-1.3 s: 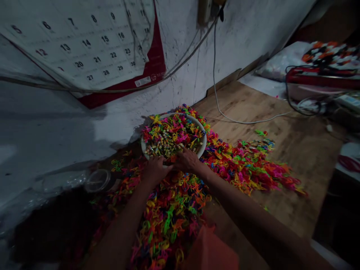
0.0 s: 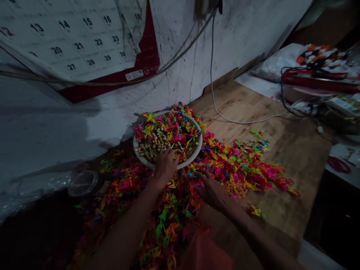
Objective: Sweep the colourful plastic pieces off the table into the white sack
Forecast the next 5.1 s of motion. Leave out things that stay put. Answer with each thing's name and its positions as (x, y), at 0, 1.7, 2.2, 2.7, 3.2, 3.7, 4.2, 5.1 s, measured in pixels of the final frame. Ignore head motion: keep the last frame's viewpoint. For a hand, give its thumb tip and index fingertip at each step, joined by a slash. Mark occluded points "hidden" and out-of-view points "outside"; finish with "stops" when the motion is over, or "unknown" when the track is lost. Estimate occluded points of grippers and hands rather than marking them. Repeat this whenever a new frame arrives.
left hand: (176, 160)/(177, 155) (157, 205)/(160, 195) (163, 208)/(161, 196) stops
right hand: (198, 181)/(196, 172) (166, 132)/(164, 124) (185, 116)/(185, 114) (209, 151)/(208, 147) (183, 137)/(182, 130) (196, 127)/(195, 130) (211, 155)/(208, 150) (194, 134)/(195, 133)

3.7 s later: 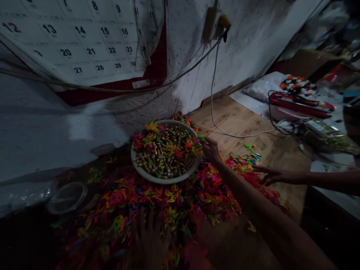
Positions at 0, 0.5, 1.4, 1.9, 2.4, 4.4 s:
left hand: (165, 226)/(162, 211) (165, 225)/(162, 211) (165, 226)/(161, 211) (164, 227)/(161, 211) (167, 230)/(160, 213) (136, 236)/(133, 216)
right hand: (202, 139)/(200, 142) (214, 168)/(210, 162) (201, 147)/(201, 145) (175, 157)/(172, 142) (197, 155)/(193, 148) (176, 141)/(172, 142)

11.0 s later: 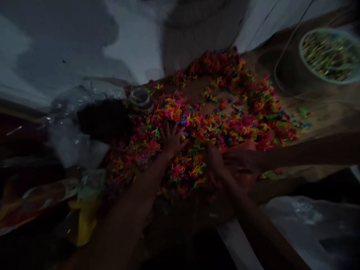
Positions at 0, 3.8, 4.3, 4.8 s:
white plastic sack: (307, 229) (256, 236) (254, 235) (253, 234)
right hand: (205, 152)/(203, 147) (267, 198)/(272, 191) (260, 206)/(266, 197) (303, 194)/(293, 188)

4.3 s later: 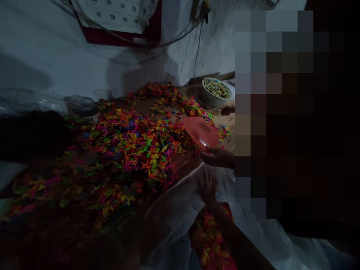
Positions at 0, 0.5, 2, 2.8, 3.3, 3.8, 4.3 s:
pile of colourful plastic pieces: (129, 143) (129, 143) (129, 143) (129, 143) (129, 143) (117, 158) (116, 169)
white plastic sack: (208, 214) (202, 206) (201, 187) (205, 217) (198, 221) (191, 219) (193, 237)
right hand: (201, 177)/(204, 170) (217, 152)/(214, 153) (222, 152)/(212, 161) (184, 186)/(190, 176) (163, 198)/(166, 192) (134, 158)/(138, 145) (135, 175)/(140, 163)

